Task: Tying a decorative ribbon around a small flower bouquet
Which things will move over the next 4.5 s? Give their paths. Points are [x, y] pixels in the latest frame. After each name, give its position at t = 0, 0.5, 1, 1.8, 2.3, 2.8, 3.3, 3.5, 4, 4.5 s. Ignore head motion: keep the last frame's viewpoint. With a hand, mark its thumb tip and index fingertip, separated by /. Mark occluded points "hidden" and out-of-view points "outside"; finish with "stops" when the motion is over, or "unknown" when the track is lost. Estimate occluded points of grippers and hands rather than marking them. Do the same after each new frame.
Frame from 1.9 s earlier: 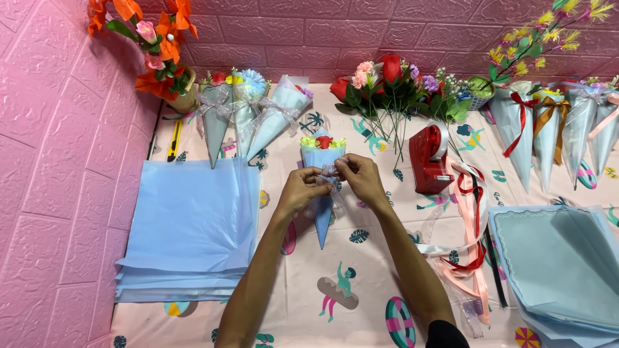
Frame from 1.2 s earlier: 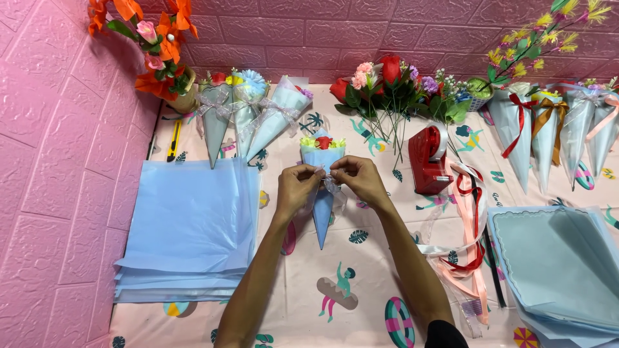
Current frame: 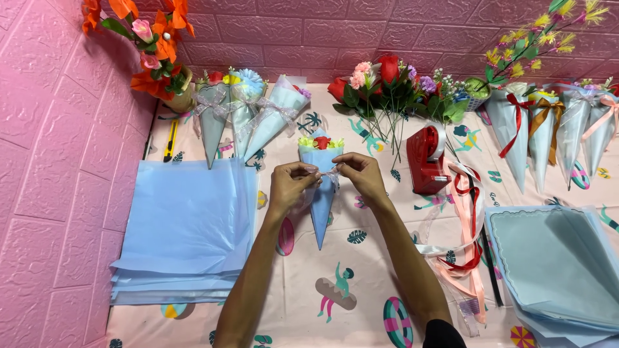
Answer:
left hand: [321, 175]/[318, 168] [315, 166]/[314, 166] [310, 162]/[311, 164] [325, 185]/[321, 169] [322, 173]/[318, 166] [318, 173]/[317, 173] [326, 181]/[322, 174] [320, 171]/[320, 171] [324, 177]/[322, 171] [320, 167]/[318, 165]
right hand: [335, 167]/[331, 158] [337, 168]/[330, 157] [327, 172]/[323, 168] [327, 167]/[328, 166] [321, 178]/[322, 171] [327, 176]/[322, 167] [327, 171]/[324, 169] [326, 176]/[325, 163] [323, 173]/[324, 172] [319, 189]/[317, 184]

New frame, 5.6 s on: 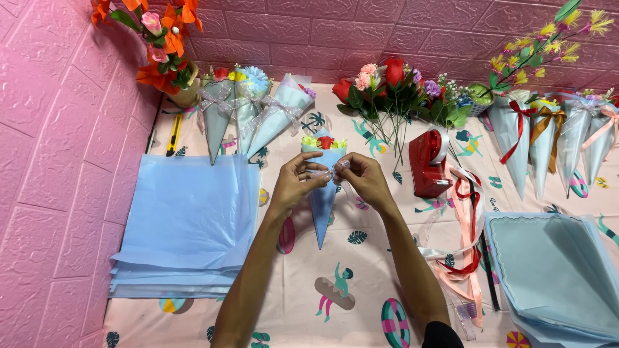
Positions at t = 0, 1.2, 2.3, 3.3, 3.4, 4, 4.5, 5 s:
left hand: [329, 178]/[321, 154] [317, 171]/[311, 156] [322, 181]/[326, 180] [321, 170]/[320, 165] [321, 170]/[319, 164] [322, 172]/[322, 169] [322, 172]/[320, 171] [318, 173]/[316, 170]
right hand: [334, 167]/[332, 166] [337, 170]/[338, 164] [332, 178]/[326, 177] [324, 182]/[325, 160] [324, 183]/[324, 161] [342, 162]/[337, 162] stops

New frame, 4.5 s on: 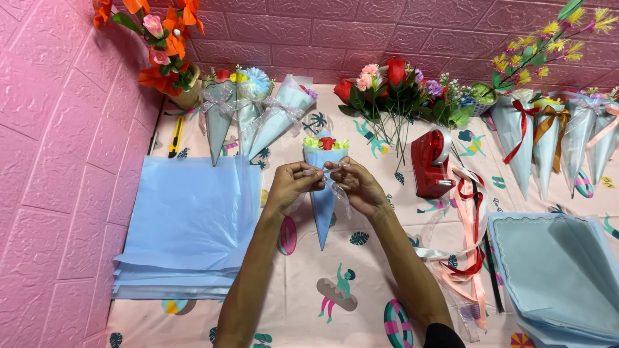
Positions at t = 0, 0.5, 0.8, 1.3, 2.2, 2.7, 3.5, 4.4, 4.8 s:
left hand: [323, 174]/[322, 172] [319, 175]/[318, 171] [324, 177]/[322, 173] [325, 170]/[324, 167] [313, 176]/[318, 150] [320, 173]/[326, 159] [318, 176]/[326, 159] [324, 193]/[323, 180] [324, 192]/[324, 179]
right hand: [343, 165]/[341, 165] [340, 165]/[337, 172] [338, 168]/[336, 171] [321, 174]/[324, 169] [327, 172]/[329, 172] [325, 176]/[327, 176] [325, 178]/[328, 177] [326, 184]/[327, 181] [324, 185]/[326, 181]

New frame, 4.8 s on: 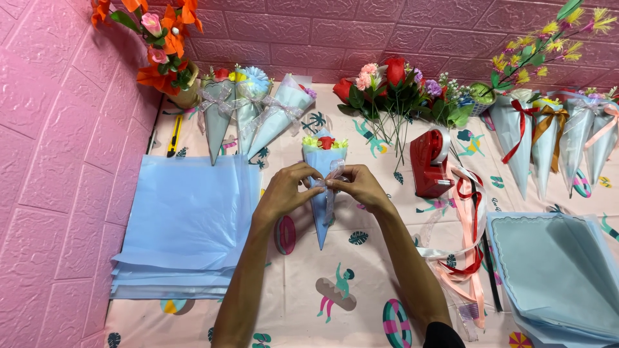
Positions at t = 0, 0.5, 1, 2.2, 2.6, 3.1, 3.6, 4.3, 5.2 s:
left hand: [323, 191]/[323, 178] [317, 181]/[316, 183] [323, 186]/[318, 193] [316, 168]/[323, 179] [315, 164]/[320, 176] [313, 164]/[319, 176] [319, 167]/[321, 175] [318, 176]/[322, 162] [310, 171]/[298, 164]

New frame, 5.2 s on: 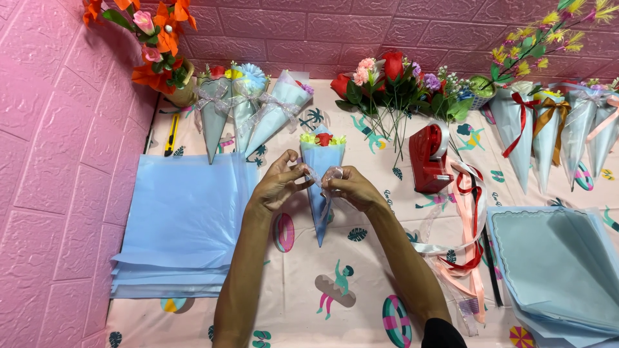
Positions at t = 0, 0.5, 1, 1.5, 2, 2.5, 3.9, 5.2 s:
sheer pale pink ribbon: [322, 180] [326, 171] [324, 170] [323, 169] [320, 163] [327, 169] [332, 180] [323, 165]
left hand: [306, 168]/[294, 161] [328, 176]/[321, 159] [329, 177]/[325, 170] [321, 168]/[320, 167] [315, 162]/[315, 162] [328, 170]/[327, 171] [338, 185]/[334, 181] [322, 164]/[318, 164]
right hand: [323, 187]/[322, 185] [329, 177]/[328, 174] [325, 177]/[325, 156] [328, 180]/[329, 149] [333, 195]/[330, 188] [360, 153]/[349, 146] [343, 163]/[343, 170] [335, 172]/[337, 172]

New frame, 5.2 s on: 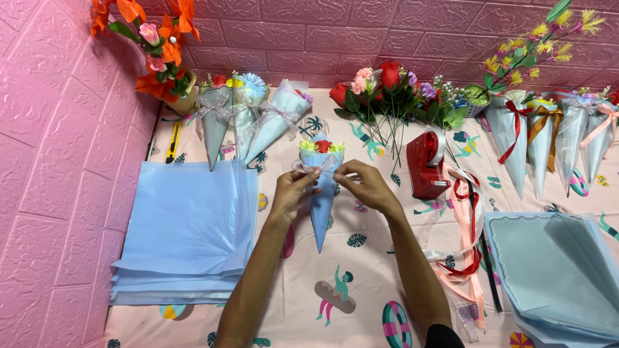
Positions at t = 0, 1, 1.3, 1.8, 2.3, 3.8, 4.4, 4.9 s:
sheer pale pink ribbon: [322, 171] [329, 183] [327, 180] [329, 183] [328, 179] [330, 169] [322, 172] [328, 178]
left hand: [321, 170]/[318, 170] [329, 187]/[327, 186] [329, 184]/[327, 180] [333, 188]/[330, 182] [328, 182]/[326, 177] [321, 177]/[306, 156] [326, 177]/[324, 171] [328, 181]/[326, 178]
right hand: [334, 178]/[336, 178] [332, 176]/[334, 180] [333, 178]/[335, 180] [336, 174]/[338, 180] [340, 168]/[338, 165] [336, 176]/[338, 154] [342, 164]/[343, 144] [336, 183]/[336, 161]

